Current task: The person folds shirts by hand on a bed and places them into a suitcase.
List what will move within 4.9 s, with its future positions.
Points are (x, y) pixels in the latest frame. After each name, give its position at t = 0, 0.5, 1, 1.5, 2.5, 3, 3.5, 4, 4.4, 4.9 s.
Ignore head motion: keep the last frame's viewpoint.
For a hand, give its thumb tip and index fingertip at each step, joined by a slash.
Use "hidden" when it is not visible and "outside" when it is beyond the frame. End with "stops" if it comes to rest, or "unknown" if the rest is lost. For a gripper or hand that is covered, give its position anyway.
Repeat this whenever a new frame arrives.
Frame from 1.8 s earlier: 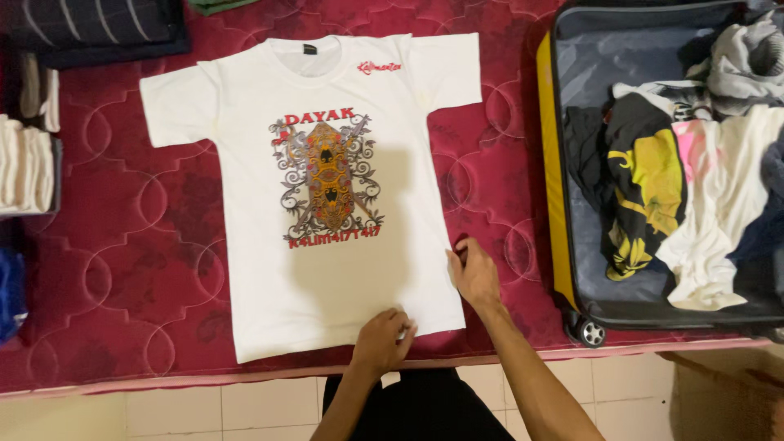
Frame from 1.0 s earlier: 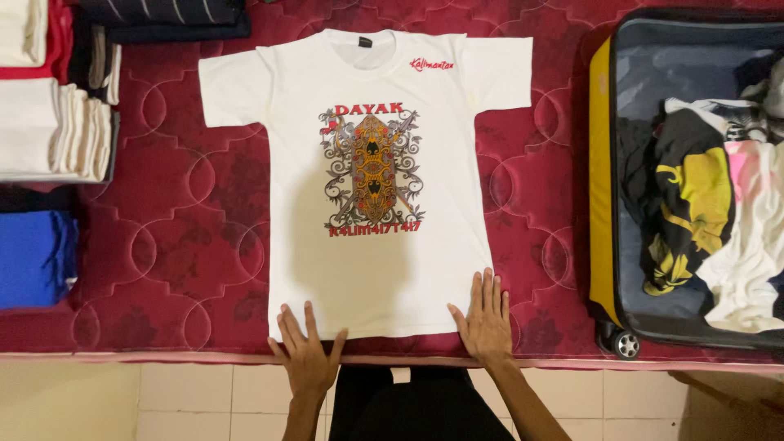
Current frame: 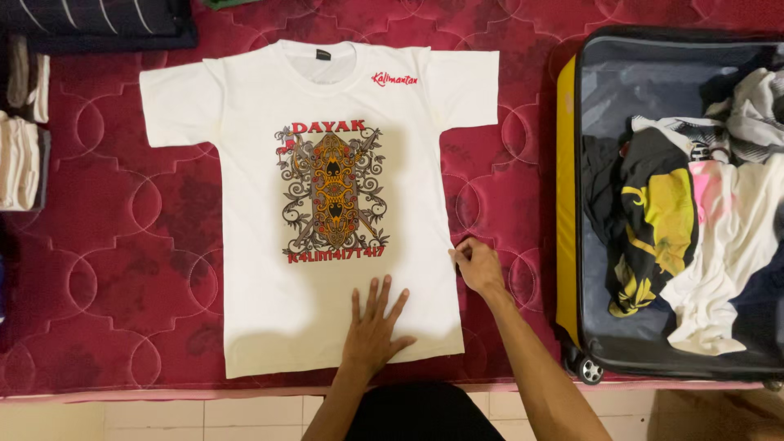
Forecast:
white printed t-shirt: (332, 206) (323, 213) (323, 213) (323, 213) (323, 213) (323, 213) (323, 213) (319, 147) (324, 149) (323, 182)
left hand: (415, 339)/(405, 290) (427, 298)/(411, 256) (423, 271)/(401, 234) (407, 232)/(385, 197) (397, 115)/(377, 83) (397, 52)/(380, 16) (399, 45)/(376, 5) (401, 73)/(379, 42) (420, 74)/(403, 64) (414, 77)/(388, 59)
right hand: (452, 252)/(458, 255) (409, 260)/(419, 224) (417, 200)/(430, 179) (424, 152)/(434, 137) (433, 69)/(449, 36) (441, 57)/(463, 28) (444, 58)/(464, 30) (477, 78)/(504, 68) (470, 68)/(473, 69) (444, 101)/(439, 101)

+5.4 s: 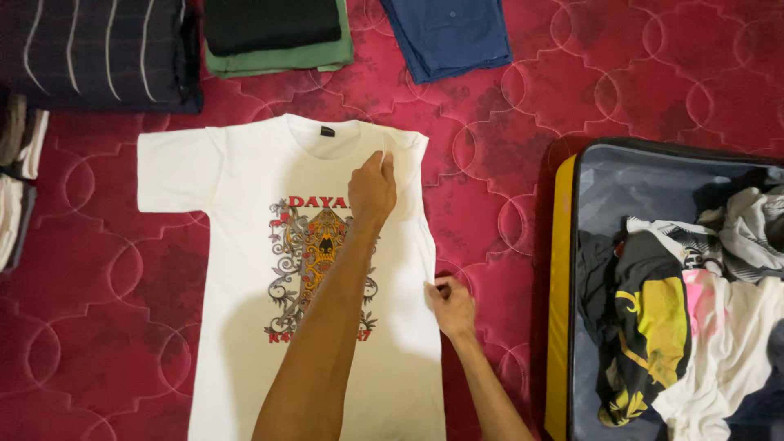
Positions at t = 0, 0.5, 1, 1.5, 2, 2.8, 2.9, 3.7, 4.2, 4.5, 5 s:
white printed t-shirt: (318, 279) (306, 273) (295, 268) (288, 258) (284, 243) (277, 223) (279, 224) (277, 215) (273, 208) (260, 201) (265, 249)
left hand: (390, 155)/(384, 159) (359, 148)/(361, 140) (291, 125)/(304, 128) (236, 120)/(256, 124) (262, 134)/(269, 127) (218, 120)/(238, 129) (214, 121)/(231, 135) (209, 127)/(216, 128) (206, 125)/(208, 126) (222, 161)/(203, 150) (304, 281)/(289, 274)
right hand: (429, 286)/(436, 286) (365, 285)/(370, 260) (336, 285)/(339, 263) (301, 269)/(310, 251) (354, 141)/(341, 109) (357, 119)/(348, 106) (352, 120)/(343, 107) (345, 112)/(350, 112) (352, 113)/(352, 111) (356, 134)/(365, 125) (345, 312)/(362, 298)

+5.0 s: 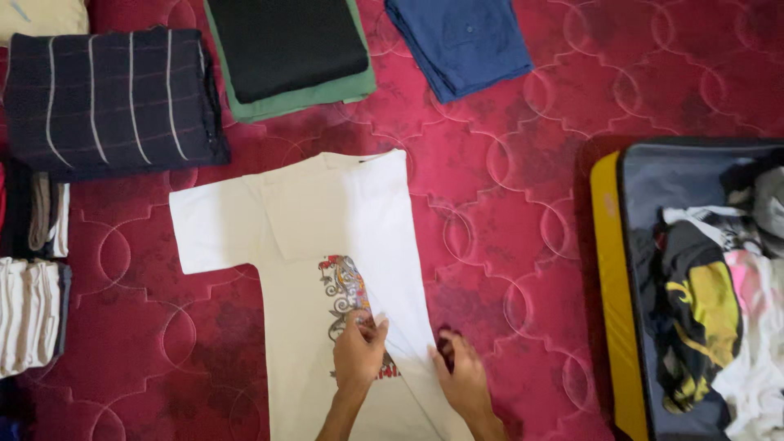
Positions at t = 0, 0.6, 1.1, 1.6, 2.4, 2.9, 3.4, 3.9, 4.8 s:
white printed t-shirt: (345, 300) (358, 346) (366, 356) (358, 345) (364, 374) (365, 377) (361, 366) (357, 359) (352, 337)
left hand: (386, 325)/(368, 319) (399, 355)/(389, 365) (396, 382)/(389, 379) outside/(384, 435) outside outside outside outside (379, 359)/(360, 355)
right hand: (432, 350)/(444, 332) outside outside outside outside outside outside outside (416, 375)/(420, 358)

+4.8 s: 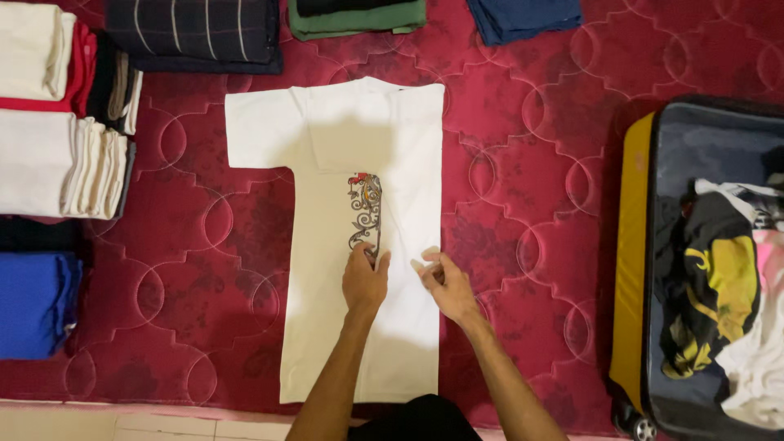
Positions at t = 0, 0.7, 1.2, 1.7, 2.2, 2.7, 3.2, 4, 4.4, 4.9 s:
white printed t-shirt: (365, 239) (365, 225) (366, 213) (366, 213) (366, 213) (366, 213) (365, 210) (368, 209) (387, 207) (395, 207)
left hand: (387, 256)/(370, 250) (383, 213)/(370, 216) (398, 210)/(388, 183) (406, 210)/(387, 179) (404, 209)/(380, 177) (261, 146)/(215, 154) (237, 135)/(234, 144) (337, 167)/(302, 132) (342, 196)/(340, 179) (373, 192)/(370, 172)
right hand: (419, 272)/(425, 262) (413, 197)/(416, 182) (417, 179)/(421, 167) (411, 136)/(426, 110) (397, 110)/(420, 82) (375, 130)/(394, 93) (347, 119)/(360, 88) (354, 90)/(351, 96) (401, 86)/(395, 91) (435, 96)/(429, 101)

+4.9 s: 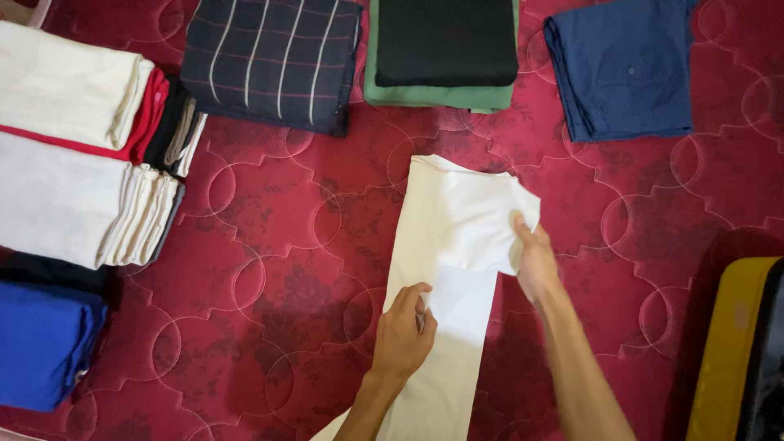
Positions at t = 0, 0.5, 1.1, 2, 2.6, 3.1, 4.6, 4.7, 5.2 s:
white printed t-shirt: (441, 298) (442, 293) (443, 283) (439, 306) (438, 336) (434, 365) (432, 388) (430, 388) (427, 397)
left hand: (428, 314)/(428, 290) (446, 272)/(435, 250) (456, 200)/(440, 158) (412, 312)/(395, 299) (391, 371)/(377, 370) outside outside outside outside
right hand: (518, 215)/(507, 209) (533, 219)/(519, 212) (536, 224)/(521, 220) (489, 287)/(498, 278) (431, 350)/(438, 333) (401, 392)/(412, 389) outside outside outside

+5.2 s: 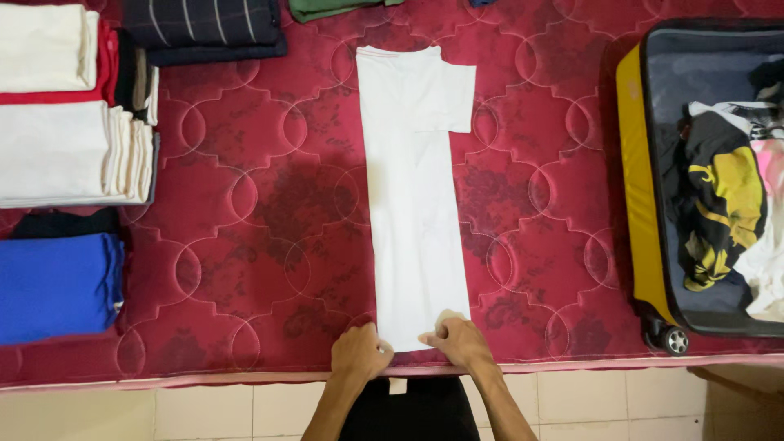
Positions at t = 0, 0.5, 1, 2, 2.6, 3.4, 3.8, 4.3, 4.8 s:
white printed t-shirt: (412, 200) (415, 194) (421, 176) (411, 169) (410, 171) (413, 201) stops
left hand: (387, 345)/(373, 343) (423, 274)/(410, 238) (425, 189)/(414, 156) (443, 77)/(433, 43) (432, 51)/(427, 39) (450, 89)/(443, 52) (408, 158)/(387, 129) (392, 265)/(381, 265) (398, 334)/(391, 317)
right hand: (423, 336)/(446, 342) (434, 323)/(451, 331) (462, 217)/(462, 219) (455, 96)/(471, 106) (441, 88)/(444, 62) (451, 155)/(453, 146) (461, 208)/(469, 198) (457, 254)/(470, 258) (463, 324)/(479, 307)

